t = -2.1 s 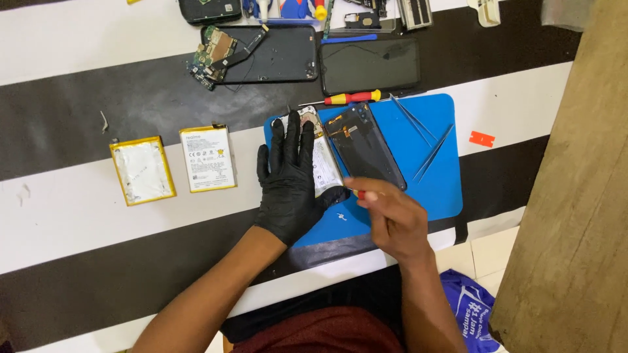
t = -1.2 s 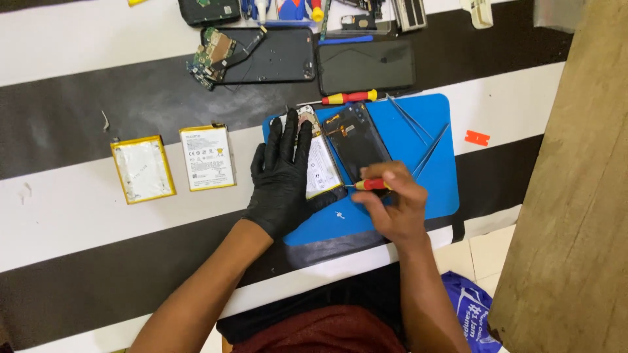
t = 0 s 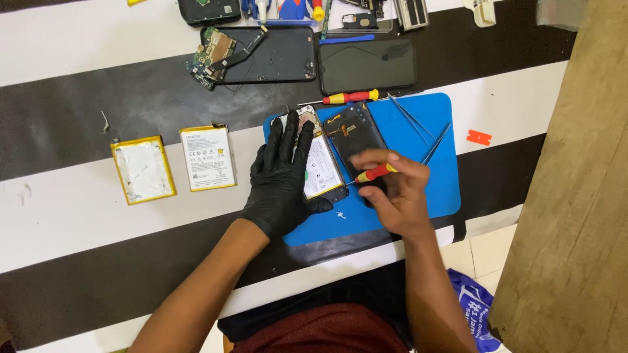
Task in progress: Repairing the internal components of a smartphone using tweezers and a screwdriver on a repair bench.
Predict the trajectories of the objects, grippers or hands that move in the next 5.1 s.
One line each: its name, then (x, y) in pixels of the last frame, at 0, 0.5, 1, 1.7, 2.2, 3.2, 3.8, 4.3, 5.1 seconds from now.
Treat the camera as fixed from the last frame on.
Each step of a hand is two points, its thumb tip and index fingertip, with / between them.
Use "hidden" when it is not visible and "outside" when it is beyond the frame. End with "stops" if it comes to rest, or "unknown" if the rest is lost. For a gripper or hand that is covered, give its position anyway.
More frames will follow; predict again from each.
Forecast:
red and yellow screwdriver: (373, 174) (366, 178) (358, 177) (360, 182) (356, 181) (449, 169) (430, 165) (440, 179) (332, 209)
left hand: (334, 206)/(310, 122) (333, 205)/(310, 123) (332, 206)/(311, 124) (333, 207)/(310, 124) (333, 207)/(310, 124) (330, 207)/(312, 125) (306, 210)/(313, 131) (310, 198)/(309, 124) (310, 200)/(308, 123)
right hand: (362, 187)/(389, 156) (357, 186)/(371, 161) (355, 180)/(359, 162) (354, 185)/(363, 168) (353, 180)/(356, 166) (436, 165)/(506, 151) (413, 167)/(474, 141) (425, 180)/(484, 157) (323, 215)/(347, 193)

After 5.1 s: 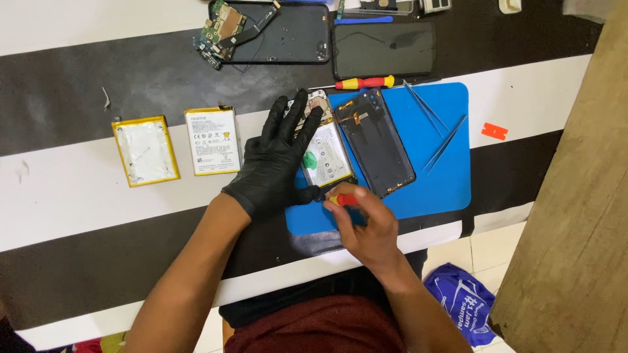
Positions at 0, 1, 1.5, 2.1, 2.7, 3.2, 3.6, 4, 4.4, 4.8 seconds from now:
red and yellow screwdriver: (341, 199) (502, 158) (461, 103) (449, 101) stops
metal tweezers: (446, 142) (446, 142) (446, 142) (446, 142) (494, 165) (436, 152) (424, 168) (410, 184) stops
right hand: (332, 205)/(359, 183) (481, 157)/(557, 141) (447, 115)/(498, 64) (455, 147)/(473, 139) (471, 179)/(485, 166) (417, 159)/(423, 152) (405, 172)/(417, 173) (397, 184)/(404, 198) stops

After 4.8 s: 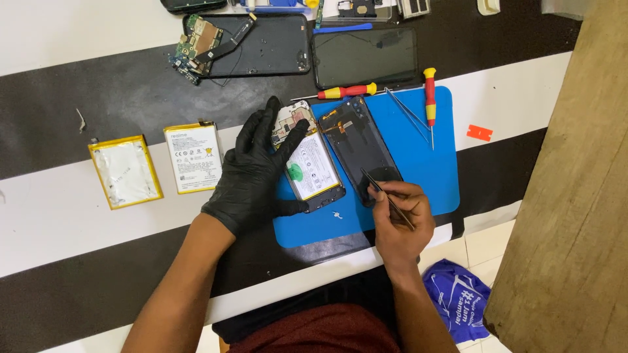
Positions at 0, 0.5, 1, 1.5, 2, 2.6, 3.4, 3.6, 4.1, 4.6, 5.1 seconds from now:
metal tweezers: (390, 201) (396, 203) (395, 202) (396, 201) (397, 201) (366, 229) (342, 225) stops
right hand: (382, 192)/(388, 205) (387, 193)/(396, 207) (386, 193)/(394, 205) (386, 192)/(394, 206) (387, 192)/(395, 204) (356, 224)/(368, 232) (339, 222)/(347, 229) stops

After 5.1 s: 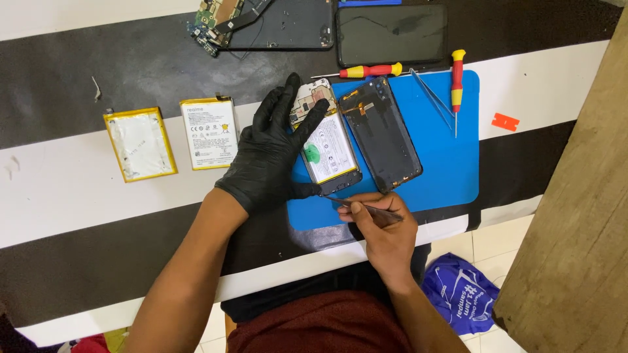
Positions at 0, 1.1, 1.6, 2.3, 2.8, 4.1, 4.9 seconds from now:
red and yellow screwdriver: (456, 91) (456, 91) (456, 91) (397, 166) (360, 195) (337, 217) (338, 199)
metal tweezers: (364, 208) (384, 209) (440, 155) (445, 159) stops
left hand: (327, 191)/(321, 104) (340, 190)/(323, 99) (315, 197)/(325, 101) (315, 196)/(323, 101) (319, 191)/(323, 102) (313, 189)/(324, 103) (319, 190)/(325, 103)
right hand: (355, 205)/(363, 213) (373, 205)/(386, 212) (445, 149)/(453, 153) (396, 178)/(432, 147) (350, 202)/(388, 197) (342, 215)/(338, 229) (329, 206)/(337, 207)

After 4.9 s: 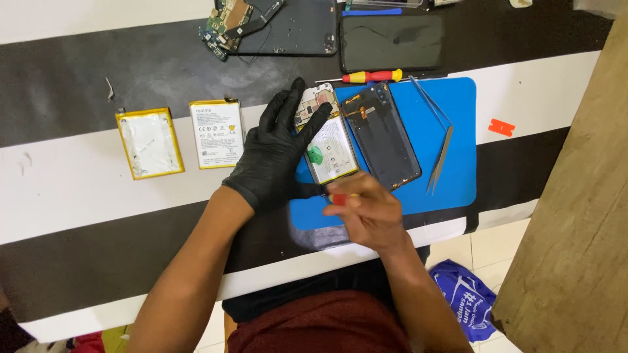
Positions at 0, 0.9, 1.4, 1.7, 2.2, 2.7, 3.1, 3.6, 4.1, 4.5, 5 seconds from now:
red and yellow screwdriver: (341, 199) (340, 206) (345, 202) (344, 200) (343, 205) (343, 205) (339, 200) (344, 208) (345, 207) (345, 210) (467, 176)
right hand: (332, 206)/(340, 205) (336, 209)/(335, 212) (332, 215)/(348, 210) (331, 215)/(351, 206) (338, 211)/(343, 213) (332, 209)/(341, 215) (340, 201)/(335, 205) (344, 206)/(343, 211) (342, 204)/(345, 206) (345, 210)/(347, 213) (446, 174)/(532, 172)

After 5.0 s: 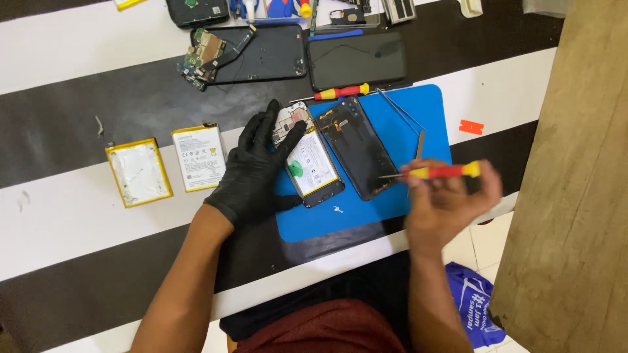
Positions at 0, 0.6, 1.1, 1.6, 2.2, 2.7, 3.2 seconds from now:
red and yellow screwdriver: (432, 173) (426, 139) (425, 140) (422, 142) (447, 138) (442, 137) (442, 137)
metal tweezers: (419, 152) (419, 152) (419, 152) (419, 152) (419, 152) (419, 152) (422, 165)
left hand: (297, 198)/(305, 124) (299, 202)/(301, 123) (310, 194)/(303, 122) (303, 201)/(300, 123) (297, 207)/(301, 123) (298, 204)/(300, 122) (303, 205)/(285, 113)
right hand: (414, 173)/(488, 163) (407, 141)/(469, 118) (410, 145)/(468, 124) (409, 145)/(465, 122) (425, 145)/(493, 123) (436, 142)/(459, 112) (421, 170)/(428, 157)

